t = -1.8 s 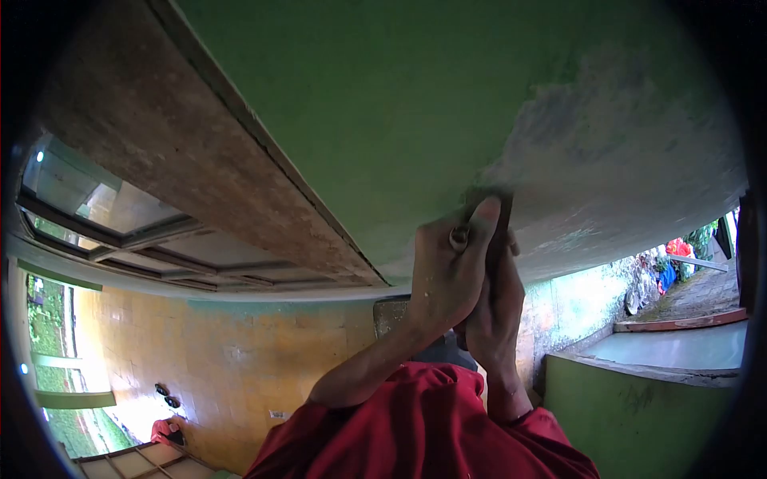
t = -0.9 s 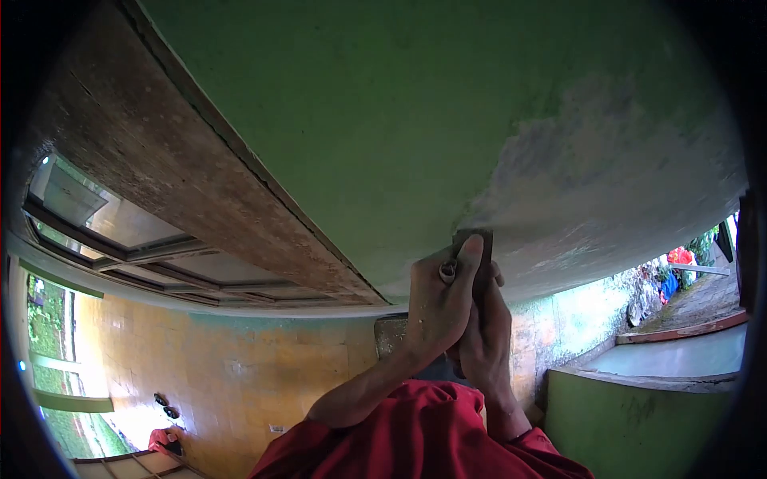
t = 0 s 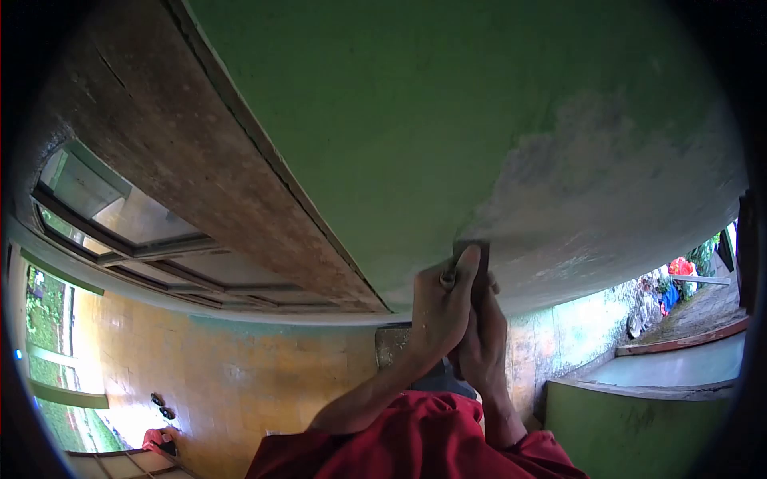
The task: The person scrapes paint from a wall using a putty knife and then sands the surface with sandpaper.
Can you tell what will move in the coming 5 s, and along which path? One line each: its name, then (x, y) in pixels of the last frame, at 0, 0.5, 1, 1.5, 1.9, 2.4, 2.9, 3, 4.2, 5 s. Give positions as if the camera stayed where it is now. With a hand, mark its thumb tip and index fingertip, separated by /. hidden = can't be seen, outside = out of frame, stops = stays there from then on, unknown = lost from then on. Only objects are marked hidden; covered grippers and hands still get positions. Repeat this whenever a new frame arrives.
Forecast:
metal putty knife with dark handle: (479, 287) (489, 278) (487, 275) (461, 316) (464, 346) (474, 296) (477, 304) (478, 302) (473, 310) (473, 301)
rolled piece of sandpaper: (447, 280) (455, 270) (451, 270) (445, 283) (441, 293) (436, 304) (445, 287) stops
left hand: (474, 246)/(487, 277) (484, 239)/(494, 276) (479, 234)/(493, 272) (418, 316)/(416, 317) (381, 334)/(380, 338) (468, 285)/(487, 279) (465, 256)/(483, 279) (468, 257)/(485, 285) (471, 260)/(477, 290) (467, 257)/(487, 278)
right hand: (467, 302)/(465, 271) (477, 292)/(472, 259) (473, 295)/(472, 257) (462, 331)/(462, 314) (469, 375)/(473, 347) (468, 333)/(486, 290) (474, 333)/(490, 281) (475, 336)/(489, 282) (474, 332)/(491, 286) (462, 332)/(480, 284)

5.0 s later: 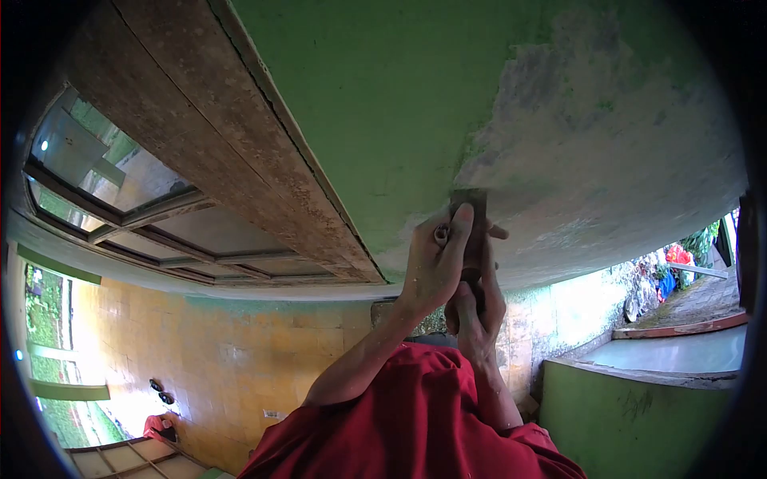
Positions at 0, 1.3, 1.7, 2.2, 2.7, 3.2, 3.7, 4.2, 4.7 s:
metal putty knife with dark handle: (472, 256) (499, 242) (505, 228) (477, 251) (483, 247) (482, 246) (484, 243) (488, 252) (492, 246)
rolled piece of sandpaper: (441, 234) (457, 210) (460, 194) (368, 231) (378, 210) (374, 200) (371, 194) (378, 190) (381, 181)
left hand: (465, 205)/(486, 230) (491, 168)/(507, 212) (487, 142)/(508, 196) (451, 245)/(490, 191) (463, 226)/(492, 179) (467, 223)/(495, 176) (471, 223)/(504, 169) (476, 227)/(510, 174) (477, 219)/(515, 160)
right hand: (461, 292)/(479, 241) (493, 293)/(494, 233) (498, 278)/(515, 210) (478, 289)/(476, 230) (485, 281)/(483, 218) (482, 284)/(481, 212) (481, 281)/(482, 208) (475, 290)/(478, 223) (483, 282)/(478, 213)

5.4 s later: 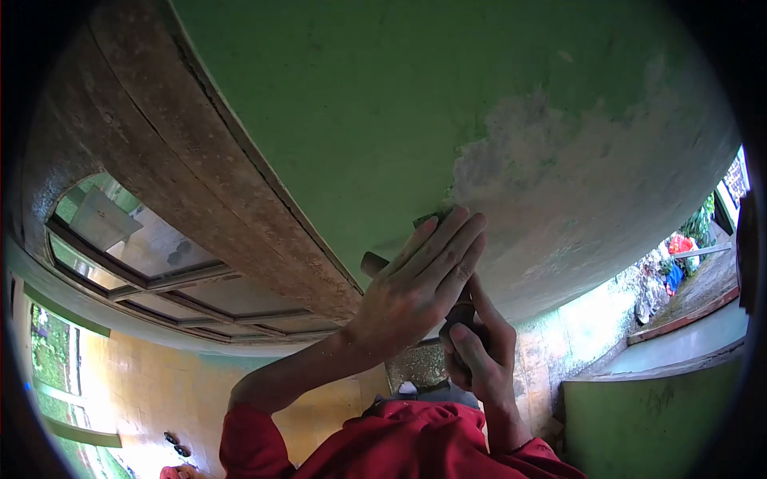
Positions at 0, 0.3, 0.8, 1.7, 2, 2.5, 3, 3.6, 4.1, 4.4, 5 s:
metal putty knife with dark handle: (463, 299) (464, 297) (469, 294) (480, 261) (487, 313) (477, 273) (480, 267) (476, 282) (476, 279) stops
rolled piece of sandpaper: (374, 265) (379, 262) (377, 260) (355, 231) (403, 348) (432, 265) (436, 257) stops
left hand: (449, 282)/(481, 234) (455, 277)/(484, 230) (457, 271)/(491, 218) (457, 235)/(508, 167) (433, 333)/(439, 293) (463, 233)/(485, 236) (462, 216)/(483, 239) (453, 223)/(476, 253) (459, 226)/(479, 260) (458, 225)/(480, 257) (459, 219)/(481, 253)
right hand: (459, 330)/(461, 275) (461, 322)/(463, 269) (467, 321)/(463, 266) (475, 293)/(471, 223) (487, 352)/(493, 310) (469, 326)/(495, 265) (470, 332)/(486, 263) (468, 332)/(482, 267) (468, 324)/(483, 261) (473, 328)/(486, 264) (469, 330)/(483, 264)

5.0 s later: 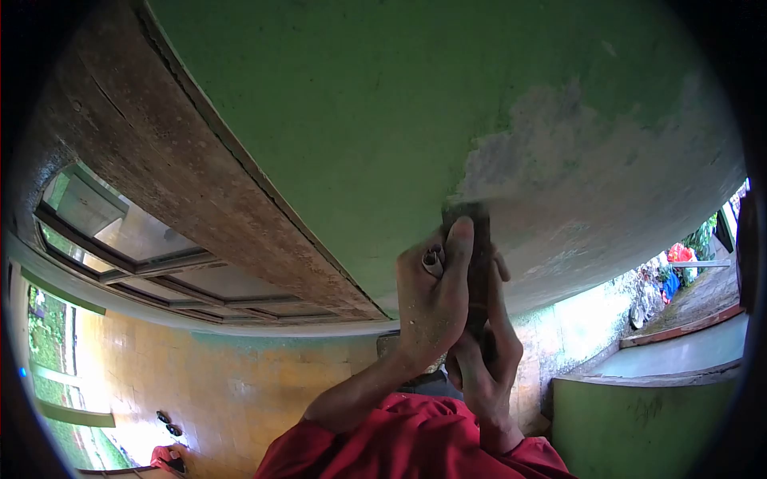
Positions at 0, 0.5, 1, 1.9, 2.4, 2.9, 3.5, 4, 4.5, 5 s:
metal putty knife with dark handle: (477, 279) (481, 279) (480, 278) (492, 280) (492, 272) (496, 269) (497, 268) (512, 255) (520, 248) (523, 250)
rolled piece of sandpaper: (431, 260) (434, 257) (434, 256) (444, 258) (439, 247) (443, 243) (445, 238) (454, 220) (457, 211) (459, 209)
left hand: (464, 219)/(486, 258) (467, 215)/(489, 254) (467, 209)/(501, 256) (479, 210)/(507, 259) (475, 199)/(507, 252) (482, 199)/(512, 255) (483, 187)/(509, 238) (499, 167)/(524, 234) (499, 158)/(529, 223) (501, 161)/(531, 225)
right hand: (465, 338)/(485, 267) (464, 342)/(485, 268) (464, 342)/(485, 267) (477, 342)/(500, 267) (471, 342)/(499, 264) (477, 336)/(505, 256) (480, 330)/(514, 244) (487, 324)/(520, 239) (502, 324)/(533, 223) (499, 329)/(526, 230)

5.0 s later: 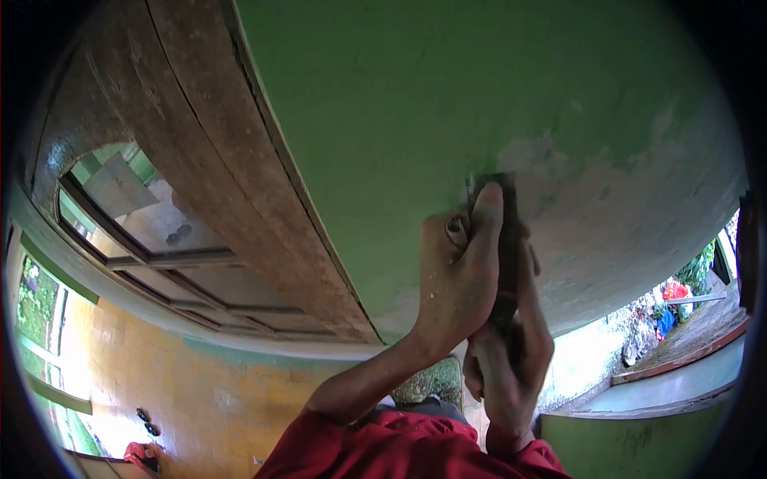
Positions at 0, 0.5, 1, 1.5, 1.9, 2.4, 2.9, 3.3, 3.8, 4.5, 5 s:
metal putty knife with dark handle: (507, 266) (520, 247) (529, 240) (486, 411) (476, 430) (463, 450) (455, 429) (450, 414) (429, 440) (357, 444) (310, 412)
rolled piece of sandpaper: (457, 230) (467, 207) (482, 193) hidden hidden hidden hidden hidden hidden hidden hidden
left hand: (490, 194)/(514, 246) (502, 177)/(527, 232) (522, 161)/(540, 219) (342, 419)/(336, 414) (328, 427)/(323, 422) (379, 377)/(375, 383) (320, 443)/(317, 444) (362, 408)/(359, 410) outside (271, 472)/(269, 474) (271, 475)/(274, 471)
right hand: (486, 333)/(512, 252) (492, 334)/(508, 253) (500, 314)/(521, 232) (481, 419)/(485, 410) (454, 459)/(456, 457) (451, 455)/(454, 446) (439, 461)/(435, 451) (443, 417)/(443, 412) (427, 447)/(423, 439) (355, 456)/(358, 449) (310, 417)/(309, 406)

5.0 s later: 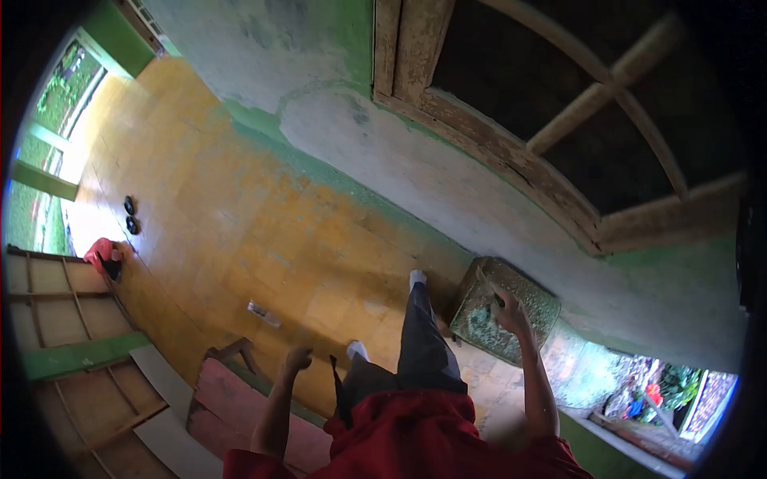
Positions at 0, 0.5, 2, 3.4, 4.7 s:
metal putty knife with dark handle: (495, 295) (482, 186) (478, 178) (456, 165) (449, 165)
rolled piece of sandpaper: hidden (477, 188) (473, 181) (451, 167) (445, 170)
left hand: (307, 357)/(311, 350) (474, 197)/(470, 160) (472, 187)/(463, 152) (451, 173)/(443, 141) (442, 178)/(438, 144)
right hand: (494, 302)/(493, 284) (481, 196)/(483, 182) (476, 191)/(477, 178) (460, 176)/(457, 167) (450, 172)/(450, 162)

